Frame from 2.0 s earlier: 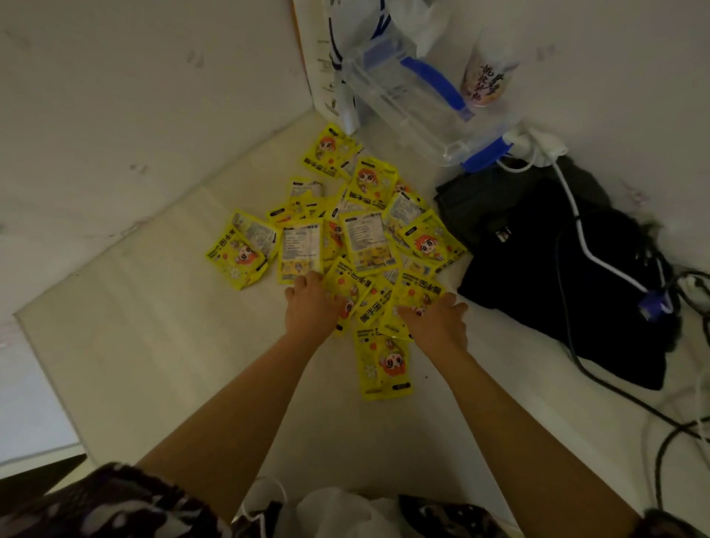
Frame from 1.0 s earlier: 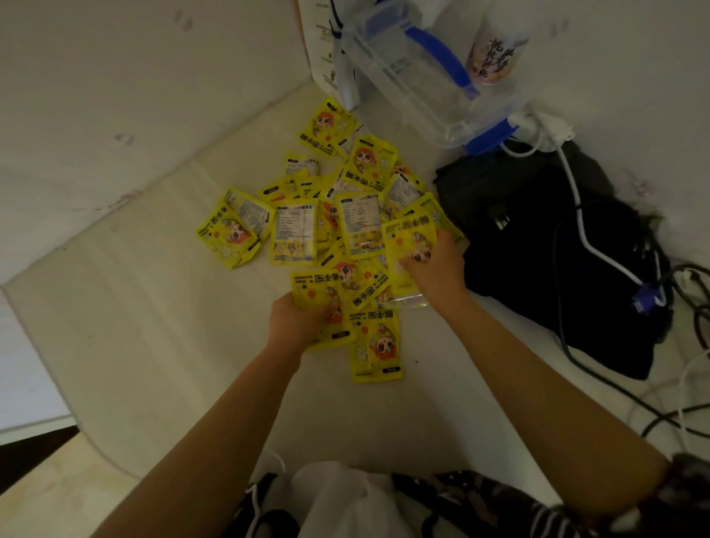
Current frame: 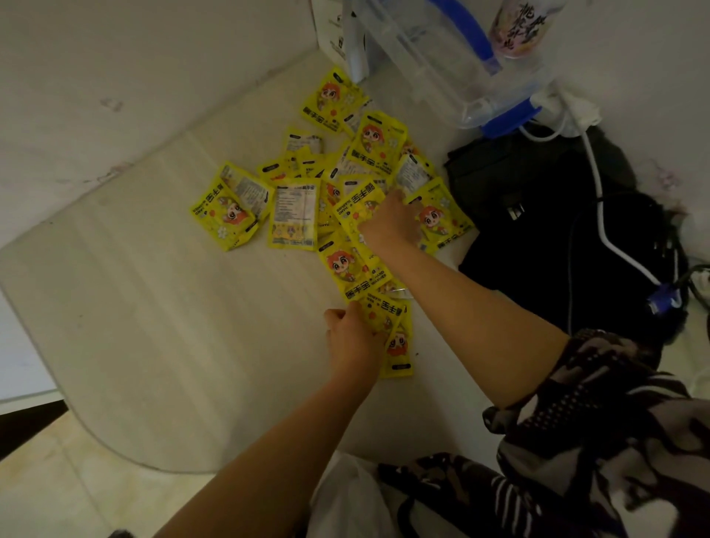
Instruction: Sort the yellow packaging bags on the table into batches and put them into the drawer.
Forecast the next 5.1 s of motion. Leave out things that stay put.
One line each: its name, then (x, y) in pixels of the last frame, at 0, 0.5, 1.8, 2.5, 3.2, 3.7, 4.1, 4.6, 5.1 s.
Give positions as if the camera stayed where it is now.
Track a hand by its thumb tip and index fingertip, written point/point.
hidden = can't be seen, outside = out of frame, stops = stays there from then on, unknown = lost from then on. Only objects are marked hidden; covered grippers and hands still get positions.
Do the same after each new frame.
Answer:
bunch of yellow packets: (379, 322) (369, 325) (290, 220) (286, 237) (282, 308) (238, 417) (266, 497) outside outside
bunch of yellow packets: (366, 216) (369, 214) (421, 215) (412, 219) (415, 290) (357, 448) outside outside outside
left hand: (379, 330)/(363, 311) (372, 322)/(354, 313) (297, 216)/(285, 213) (301, 233)/(288, 219) (294, 308)/(286, 289) (243, 428)/(243, 405) (271, 522)/(275, 485) outside outside
right hand: (365, 226)/(393, 202) (361, 222)/(388, 199) (430, 229)/(446, 212) (420, 220)/(427, 208) (425, 294)/(431, 284) (361, 454)/(373, 448) outside outside outside

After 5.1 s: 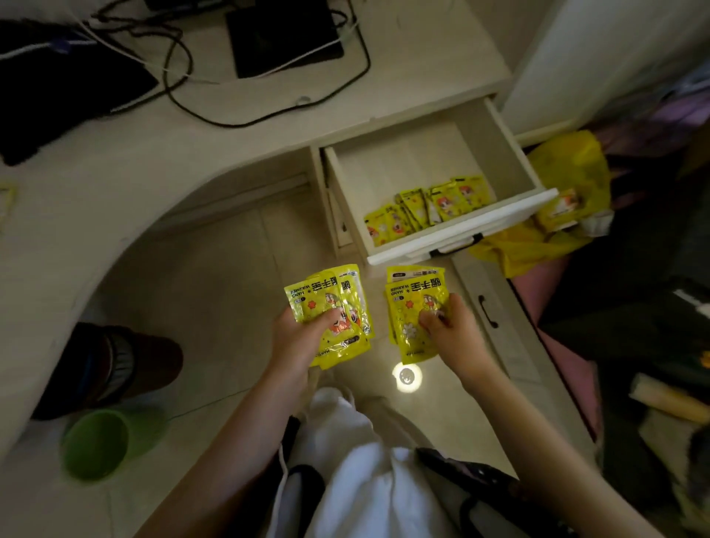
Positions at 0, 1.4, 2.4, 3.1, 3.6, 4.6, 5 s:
bunch of yellow packets: (330, 315) (423, 175) (420, 172) (420, 172) (420, 172) hidden hidden
bunch of yellow packets: (417, 312) (489, 150) (457, 158) (457, 163) (457, 163) hidden hidden
left hand: (341, 312)/(330, 302) (436, 159)/(422, 164) (402, 188)/(394, 181) (413, 197)/(404, 194) (363, 288)/(353, 284) (63, 403)/(64, 400) outside
right hand: (425, 312)/(427, 307) (493, 146)/(491, 147) (466, 159)/(468, 161) (467, 160)/(460, 159) (387, 233)/(376, 229) (97, 319)/(94, 313) outside

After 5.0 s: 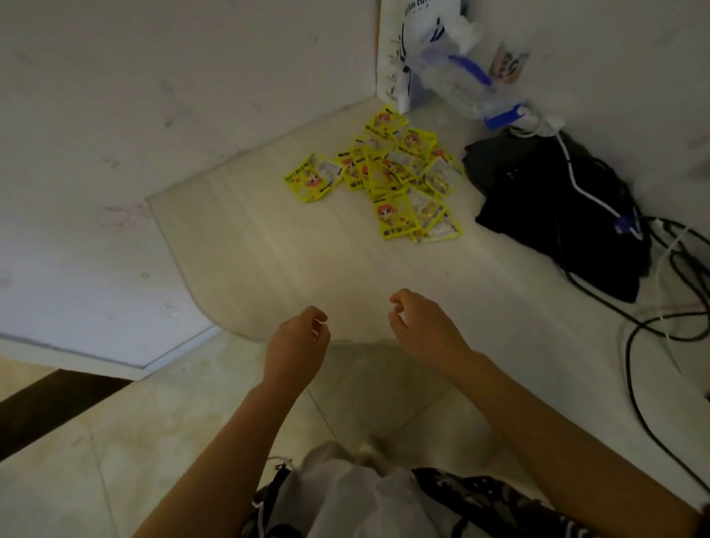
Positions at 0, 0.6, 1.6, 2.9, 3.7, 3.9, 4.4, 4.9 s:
bunch of yellow packets: (314, 177) (314, 177) (316, 174) (319, 174) (365, 159) (371, 169) (373, 172) (361, 170)
bunch of yellow packets: (395, 215) (395, 215) (399, 209) (410, 212) (425, 135) (423, 143) stops
left hand: (323, 322)/(324, 315) (298, 212)/(303, 210) (305, 189)/(304, 182) (316, 172)/(311, 162) (372, 156)/(368, 156) (377, 166)/(374, 163) (378, 168)/(376, 166) (367, 167)/(364, 165)
right hand: (392, 308)/(391, 296) (382, 215)/(390, 212) (391, 216)/(415, 194) (418, 206)/(421, 195) (423, 135)/(421, 137) (416, 140)/(424, 145) (412, 140)/(430, 149) (409, 134)/(429, 147)

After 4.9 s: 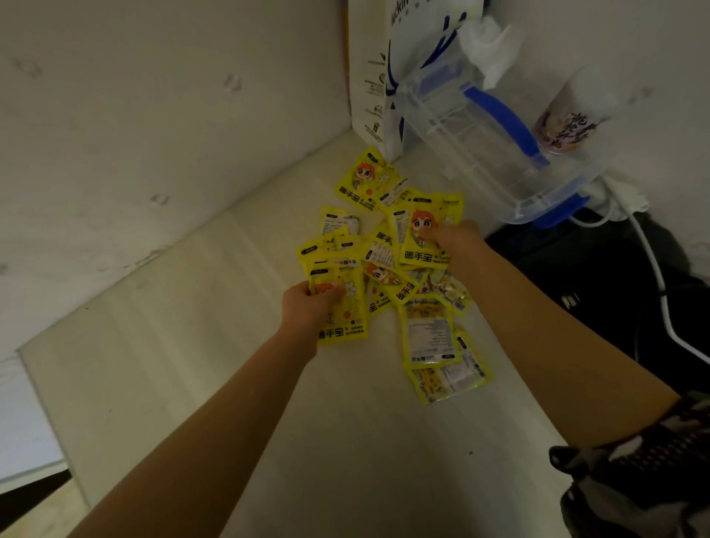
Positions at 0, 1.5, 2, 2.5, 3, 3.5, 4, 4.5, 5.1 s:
bunch of yellow packets: (336, 295) (291, 494) outside outside outside outside outside outside outside
bunch of yellow packets: (426, 231) outside outside outside outside outside outside outside outside
left hand: (345, 289)/(340, 285) (283, 517)/(287, 503) outside outside outside outside outside outside outside
right hand: (406, 227)/(434, 228) outside outside outside outside outside outside outside outside

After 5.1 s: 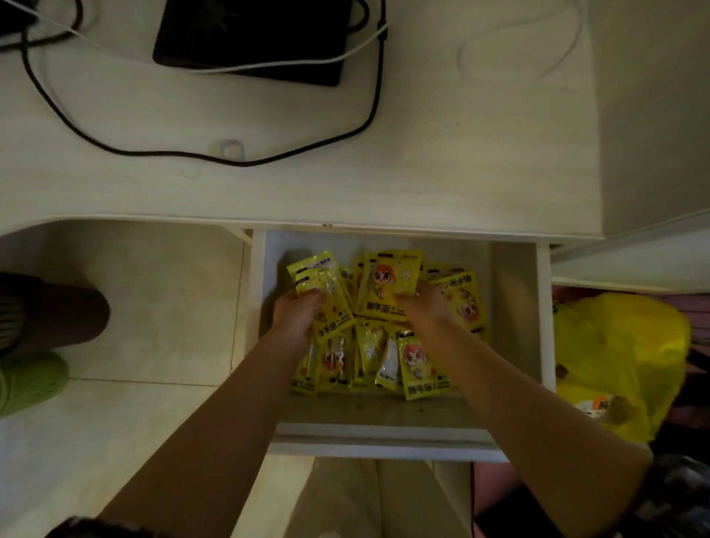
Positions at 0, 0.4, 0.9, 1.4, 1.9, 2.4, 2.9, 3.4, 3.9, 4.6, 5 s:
bunch of yellow packets: (323, 292) (322, 304) (319, 307) (319, 307) (319, 307) (319, 307) hidden hidden hidden hidden hidden
left hand: (325, 294)/(325, 290) (315, 320)/(315, 316) (303, 412)/(300, 395) outside outside outside outside outside outside outside outside
right hand: (389, 293)/(397, 283) (425, 324)/(413, 311) (445, 390)/(436, 374) outside/(266, 505) outside outside outside outside outside outside outside

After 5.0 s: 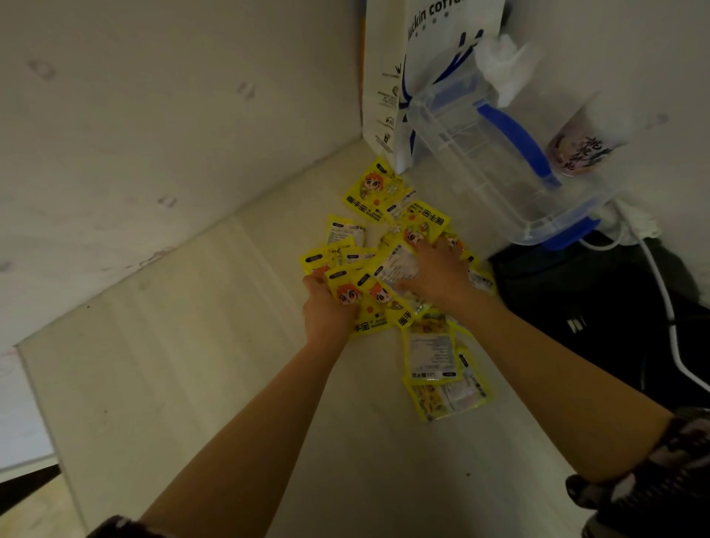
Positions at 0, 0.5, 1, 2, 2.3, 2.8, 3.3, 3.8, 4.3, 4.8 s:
bunch of yellow packets: (355, 300) (315, 308) (320, 285) (326, 295) (353, 286) (355, 288) (355, 288) (324, 308) (330, 396) (309, 474)
bunch of yellow packets: (399, 272) (408, 292) (386, 290) (451, 316) (481, 320) (463, 311) (465, 308) (480, 315) (483, 409) (427, 535)
left hand: (357, 302)/(327, 281) (317, 312)/(315, 309) (323, 284)/(317, 283) (329, 295)/(306, 284) (359, 287)/(350, 276) (362, 285)/(351, 273) (361, 284)/(348, 272) (323, 305)/(316, 302) (329, 391)/(324, 380) (309, 469)/(307, 462)
right hand: (395, 286)/(420, 242) (405, 300)/(422, 284) (383, 298)/(404, 271) (442, 313)/(468, 292) (477, 318)/(498, 309) (455, 308)/(487, 294) (457, 303)/(481, 294) (466, 315)/(484, 299) (469, 407)/(486, 382) (419, 530)/(444, 515)

